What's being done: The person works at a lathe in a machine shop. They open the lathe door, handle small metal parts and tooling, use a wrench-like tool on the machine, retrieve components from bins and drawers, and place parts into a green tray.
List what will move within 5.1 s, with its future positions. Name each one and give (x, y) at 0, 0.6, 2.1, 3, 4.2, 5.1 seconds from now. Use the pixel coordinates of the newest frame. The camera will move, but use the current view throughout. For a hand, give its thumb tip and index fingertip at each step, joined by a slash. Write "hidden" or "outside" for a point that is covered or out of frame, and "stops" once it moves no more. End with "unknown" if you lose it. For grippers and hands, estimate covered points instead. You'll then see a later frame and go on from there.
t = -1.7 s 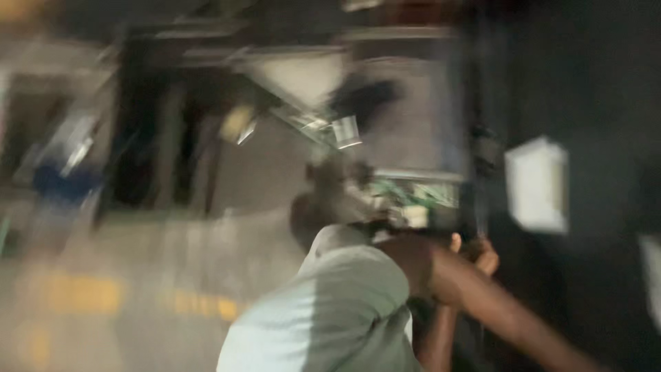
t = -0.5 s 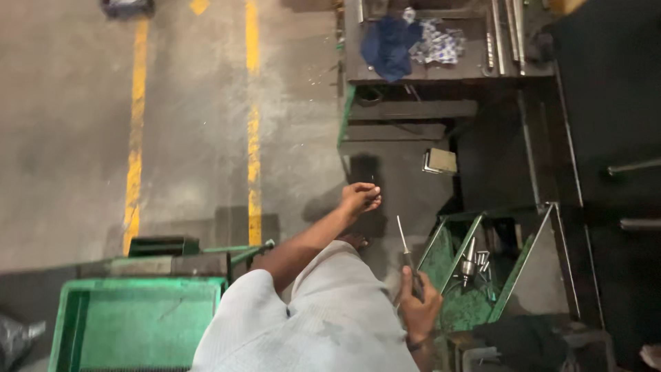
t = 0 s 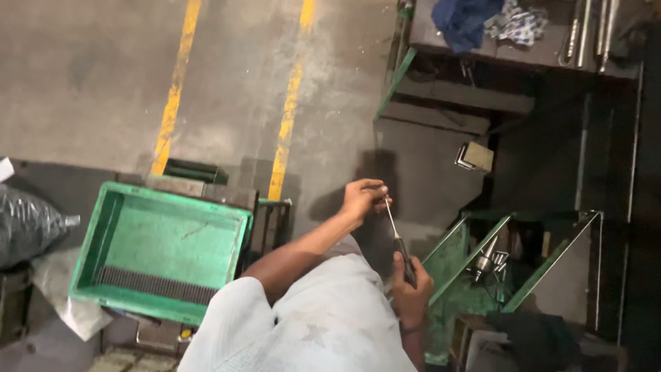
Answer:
black-handled deburring file: (401, 248) (398, 247) (485, 371) outside hidden hidden
small shiny metal sleeve: (384, 191) (382, 189) (539, 287) outside hidden hidden
dark metal tube: hidden hidden hidden hidden (175, 313) (186, 284)
left hand: (383, 188)/(382, 183) (382, 188)/(382, 181) (544, 283)/(556, 275) outside (164, 320)/(170, 311) (174, 290)/(176, 282)
right hand: (397, 255)/(398, 265) (396, 257)/(396, 258) (450, 350)/(461, 365) (216, 263)/(218, 255) (222, 257)/(238, 260) (200, 257)/(215, 267)

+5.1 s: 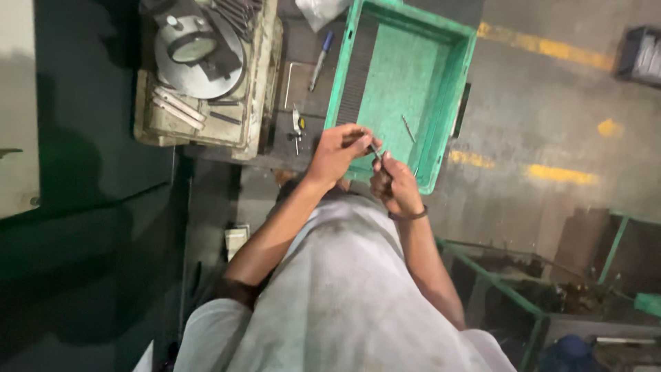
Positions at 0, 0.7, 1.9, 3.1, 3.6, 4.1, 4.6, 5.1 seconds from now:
dark metal tube: (373, 149) (312, 143) (235, 67) (357, 145) hidden hidden hidden hidden
thin metal gauge pin: (380, 158) hidden hidden (415, 168) (415, 168) hidden hidden hidden
left hand: (368, 138)/(374, 137) (330, 138)/(323, 131) (274, 235)/(268, 238) (264, 215)/(258, 225) (266, 196)/(257, 199) (299, 187)/(287, 185) (443, 260)/(446, 252) outside
right hand: (390, 152)/(380, 169) (370, 153)/(378, 138) (213, 64)/(216, 52) (366, 149)/(353, 138) (346, 158)/(336, 148) (381, 154)/(382, 147) outside outside

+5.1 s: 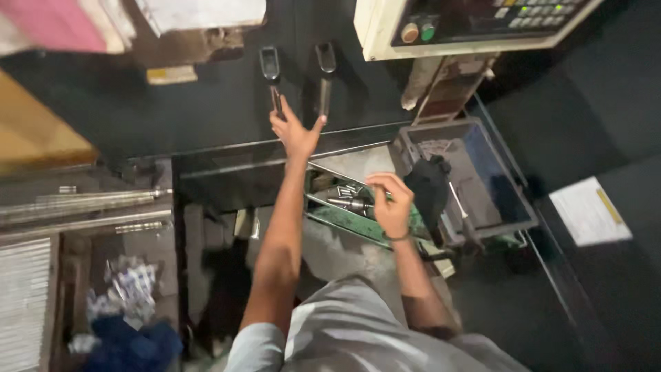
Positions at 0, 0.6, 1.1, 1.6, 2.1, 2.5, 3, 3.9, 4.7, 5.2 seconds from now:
dark sliding lathe door with yellow label: (243, 72) (216, 81) (141, 104) (46, 122) (49, 127) (49, 127) (49, 127) (43, 116) (46, 104) (42, 107)
left hand: (325, 111)/(279, 89) (288, 94)/(270, 116) (201, 130)/(200, 142) (138, 145)/(131, 153) (234, 124)/(229, 119) (233, 101)/(223, 84) (263, 157)/(260, 155) (119, 155)/(112, 141) (139, 140)/(131, 131) (123, 140)/(118, 130)
right hand: (380, 184)/(370, 181) (324, 229)/(313, 223) (294, 204)/(294, 203) outside unknown

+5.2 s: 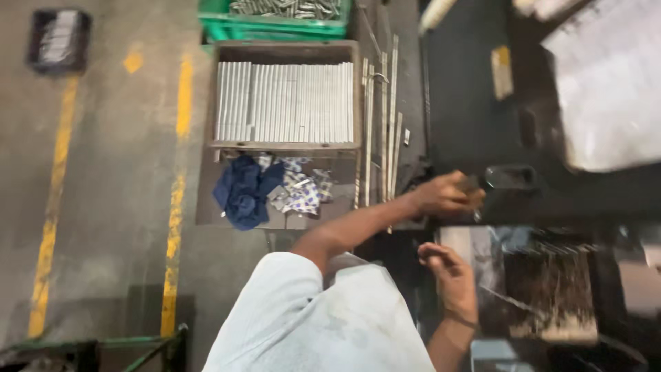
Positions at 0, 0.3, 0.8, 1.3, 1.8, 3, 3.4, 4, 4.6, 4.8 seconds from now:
small shiny metal sleeve: hidden hidden hidden (447, 199) (440, 199) (444, 202) (446, 253) outside outside outside
dark sliding lathe door with yellow label: (506, 150) (492, 149) (478, 148) (467, 144) (459, 144) (470, 151) (486, 191) (499, 339) outside hidden
left hand: (465, 204)/(476, 203) (447, 215)/(455, 208) (447, 196)/(456, 191) (443, 194)/(451, 188) (435, 191)/(446, 183) (440, 204)/(446, 198) (443, 252)/(445, 247) outside outside outside
right hand: (436, 263)/(434, 252) (527, 291)/(525, 280) (615, 277)/(619, 271) outside/(658, 260) (657, 272)/(632, 255) outside/(648, 266) unknown

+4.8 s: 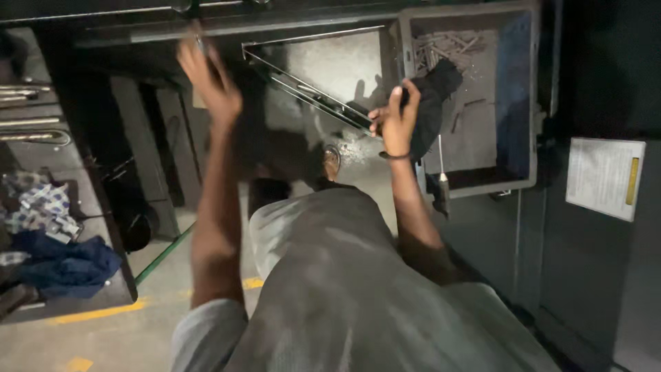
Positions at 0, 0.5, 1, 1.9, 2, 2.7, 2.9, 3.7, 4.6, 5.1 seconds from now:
black-handled deburring file: (443, 179) (443, 179) (403, 188) (335, 212) (335, 210) (375, 199) (385, 206) (463, 159) hidden hidden
small shiny metal sleeve: (200, 43) (269, 147) (285, 161) (266, 185) (273, 186) (307, 185) (317, 184) (245, 174) (114, 245) (71, 260)
flat steel snap gauge: hidden hidden hidden (54, 231) (54, 231) (54, 231) (54, 231) (54, 231) (65, 229) (29, 232)
left hand: (221, 48)/(205, 28) (274, 140)/(269, 131) (270, 144)/(276, 136) (270, 185)/(262, 178) (275, 187)/(269, 177) (306, 179)/(308, 169) (317, 185)/(315, 170) (248, 179)/(242, 165) (108, 251)/(110, 244) (72, 273)/(72, 256)
right hand: (397, 91)/(405, 79) (431, 206)/(459, 177) (399, 216)/(406, 187) (342, 224)/(331, 205) (343, 223)/(331, 203) (379, 215)/(371, 194) (395, 224)/(385, 202) (405, 173)/(428, 160) (87, 228)/(62, 220) (40, 223)/(31, 218)

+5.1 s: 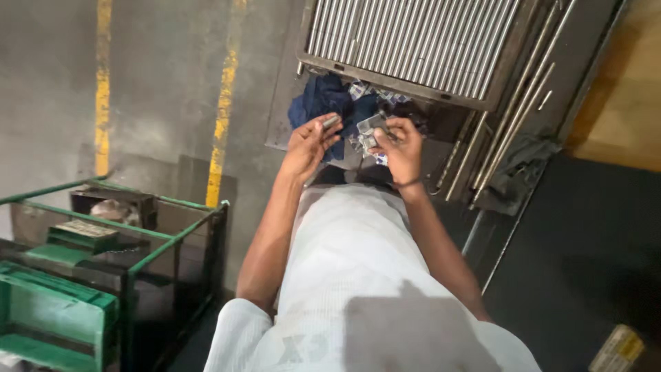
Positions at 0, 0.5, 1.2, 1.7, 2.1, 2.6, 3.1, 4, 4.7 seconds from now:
small shiny metal sleeve: (330, 122) (369, 119) (354, 86) hidden hidden hidden hidden hidden (396, 111)
flat steel snap gauge: (374, 130) (372, 112) (397, 100) (386, 136) (378, 137) (379, 136) (426, 136) (443, 134) (428, 118)
left hand: (319, 124)/(334, 117) (358, 121)/(371, 109) (344, 84)/(356, 79) outside (383, 16)/(376, 8) (371, 32)/(365, 21) (376, 47)/(376, 32) (399, 128)/(405, 128) (396, 125)/(394, 110)
right hand: (377, 131)/(385, 123) (380, 125)/(394, 102) (400, 113)/(411, 96) (385, 139)/(392, 128) (376, 143)/(385, 130) (376, 144)/(385, 132) (432, 139)/(442, 133) (449, 139)/(462, 130) (432, 125)/(447, 114)

